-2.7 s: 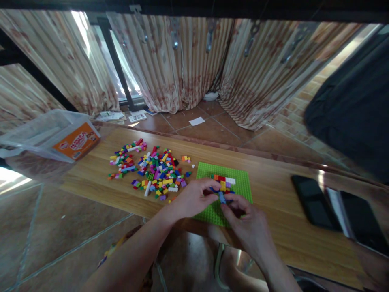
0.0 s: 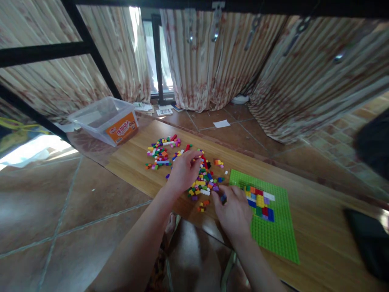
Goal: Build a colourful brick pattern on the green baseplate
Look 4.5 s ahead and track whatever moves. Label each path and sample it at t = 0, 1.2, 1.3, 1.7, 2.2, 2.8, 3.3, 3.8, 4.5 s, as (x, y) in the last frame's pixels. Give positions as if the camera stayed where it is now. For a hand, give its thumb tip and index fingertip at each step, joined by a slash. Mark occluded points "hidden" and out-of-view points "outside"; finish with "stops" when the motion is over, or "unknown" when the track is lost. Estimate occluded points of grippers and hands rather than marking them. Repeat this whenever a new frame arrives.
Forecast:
small lilac brick: (216, 188) (254, 194) stops
small dark blue brick: hidden hidden hidden hidden hidden hidden hidden (193, 170) (225, 181)
left hand: (199, 160)/(203, 157) (246, 198)/(251, 198) (247, 199)/(249, 200) (248, 200)/(248, 200) (244, 201)/(248, 200) (201, 164)/(205, 164) (192, 177)/(200, 175) (192, 174)/(198, 173) (223, 183)/(230, 183)
right hand: (215, 192)/(218, 189) (258, 197)/(257, 191) (261, 197)/(262, 189) (262, 192)/(262, 186) (257, 190)/(258, 185) (265, 190)/(266, 185) (260, 191)/(263, 186) unknown

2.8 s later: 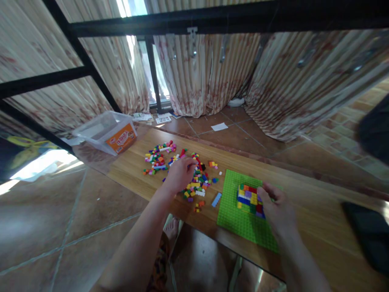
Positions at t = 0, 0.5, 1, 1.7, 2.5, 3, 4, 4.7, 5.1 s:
small dark blue brick: hidden hidden (188, 173) (217, 181) (239, 191) hidden hidden (247, 191) (247, 192)
left hand: (194, 167)/(199, 166) (187, 180)/(195, 178) (186, 177)/(193, 176) (215, 184)/(222, 183) (235, 192)/(240, 193) (240, 192)/(246, 192) (247, 195)/(248, 196) stops

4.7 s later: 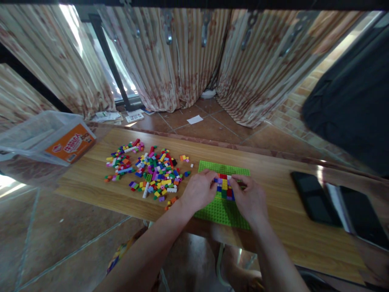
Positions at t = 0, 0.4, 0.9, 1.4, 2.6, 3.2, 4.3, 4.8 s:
small blue brick: (187, 174) (187, 174) (187, 174) (187, 174) (186, 174) (196, 173) (191, 170) (205, 178)
left hand: (216, 182)/(218, 183) (216, 182)/(219, 183) (213, 180)/(218, 177) (214, 178)/(215, 174) (186, 176)/(187, 173) (196, 176)/(200, 174) (191, 175)/(194, 170) (203, 180)/(208, 178)
right hand: (232, 179)/(230, 178) (232, 179)/(230, 178) (232, 179)/(230, 178) (232, 179)/(230, 178) (228, 179)/(228, 179) (227, 177)/(225, 173) (186, 187)/(184, 184) (241, 171)/(239, 169)

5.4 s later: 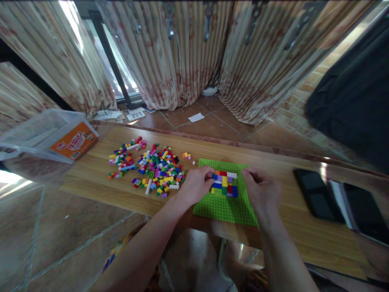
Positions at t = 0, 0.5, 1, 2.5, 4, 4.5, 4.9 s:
left hand: (212, 181)/(216, 176) (214, 174)/(214, 174) (214, 174)/(213, 172) (145, 181)/(155, 176) (146, 180)/(154, 173) (155, 172)/(152, 171) (205, 179)/(204, 183)
right hand: (245, 172)/(241, 171) (234, 175)/(233, 173) (232, 174)/(232, 173) (221, 182)/(223, 172) (229, 175)/(232, 166) (233, 173)/(235, 165) (239, 176)/(237, 167)

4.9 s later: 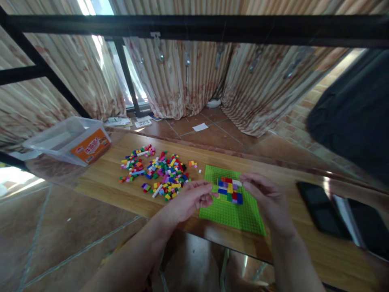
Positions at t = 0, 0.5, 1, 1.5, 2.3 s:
left hand: (213, 186)/(212, 190) (232, 187)/(231, 194) (220, 188)/(220, 186) stops
right hand: (244, 185)/(243, 177) (242, 191)/(240, 187) (237, 189)/(242, 194) (244, 186)/(243, 193) (239, 184)/(240, 191)

